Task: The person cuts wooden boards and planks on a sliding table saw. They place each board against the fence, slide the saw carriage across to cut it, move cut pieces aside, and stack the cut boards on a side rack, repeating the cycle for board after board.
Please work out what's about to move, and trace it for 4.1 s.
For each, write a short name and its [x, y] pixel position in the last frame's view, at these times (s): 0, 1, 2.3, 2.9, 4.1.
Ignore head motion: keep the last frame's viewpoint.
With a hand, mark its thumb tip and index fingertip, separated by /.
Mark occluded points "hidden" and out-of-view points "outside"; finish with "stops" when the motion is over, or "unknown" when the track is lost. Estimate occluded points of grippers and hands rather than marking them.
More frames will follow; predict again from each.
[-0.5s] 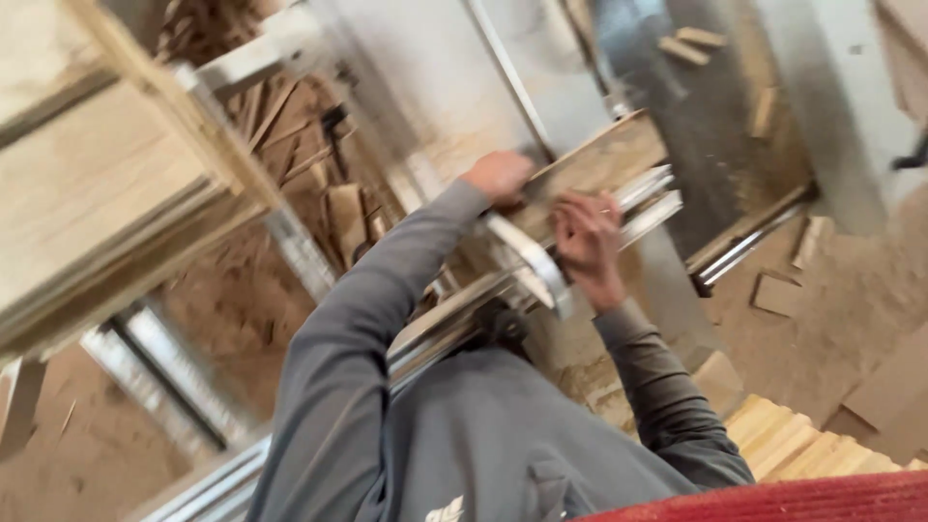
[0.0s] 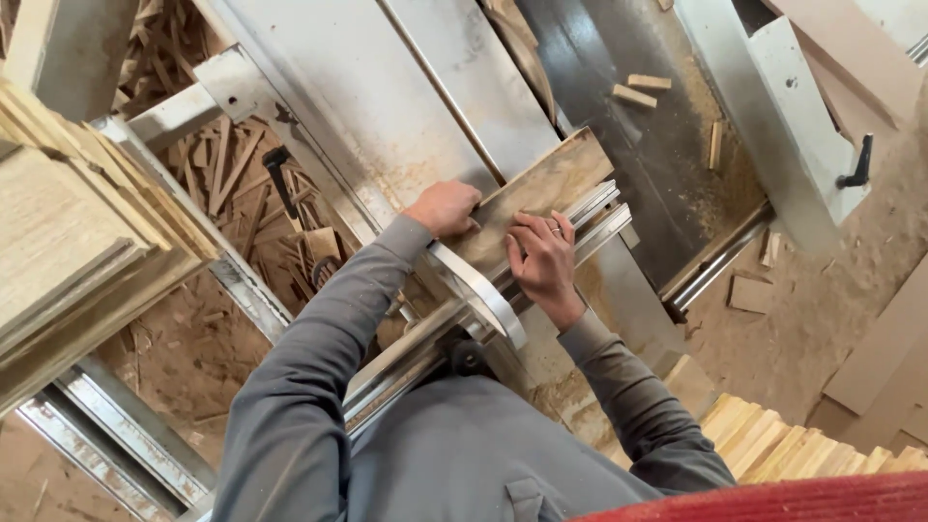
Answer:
short wooden board: [534, 200] [529, 210] [520, 206] [546, 185] [515, 209]
sliding saw carriage with fence: [423, 130] [416, 121] [418, 98] [407, 90] [404, 97]
left hand: [473, 229]/[470, 212] [466, 227]/[464, 208] [508, 205]/[496, 200] [504, 157]/[516, 155] [477, 225]/[460, 209]
right hand: [509, 237]/[510, 231] [510, 245]/[511, 243] [524, 238]/[529, 235] [566, 212]/[576, 178] [560, 170]/[580, 168]

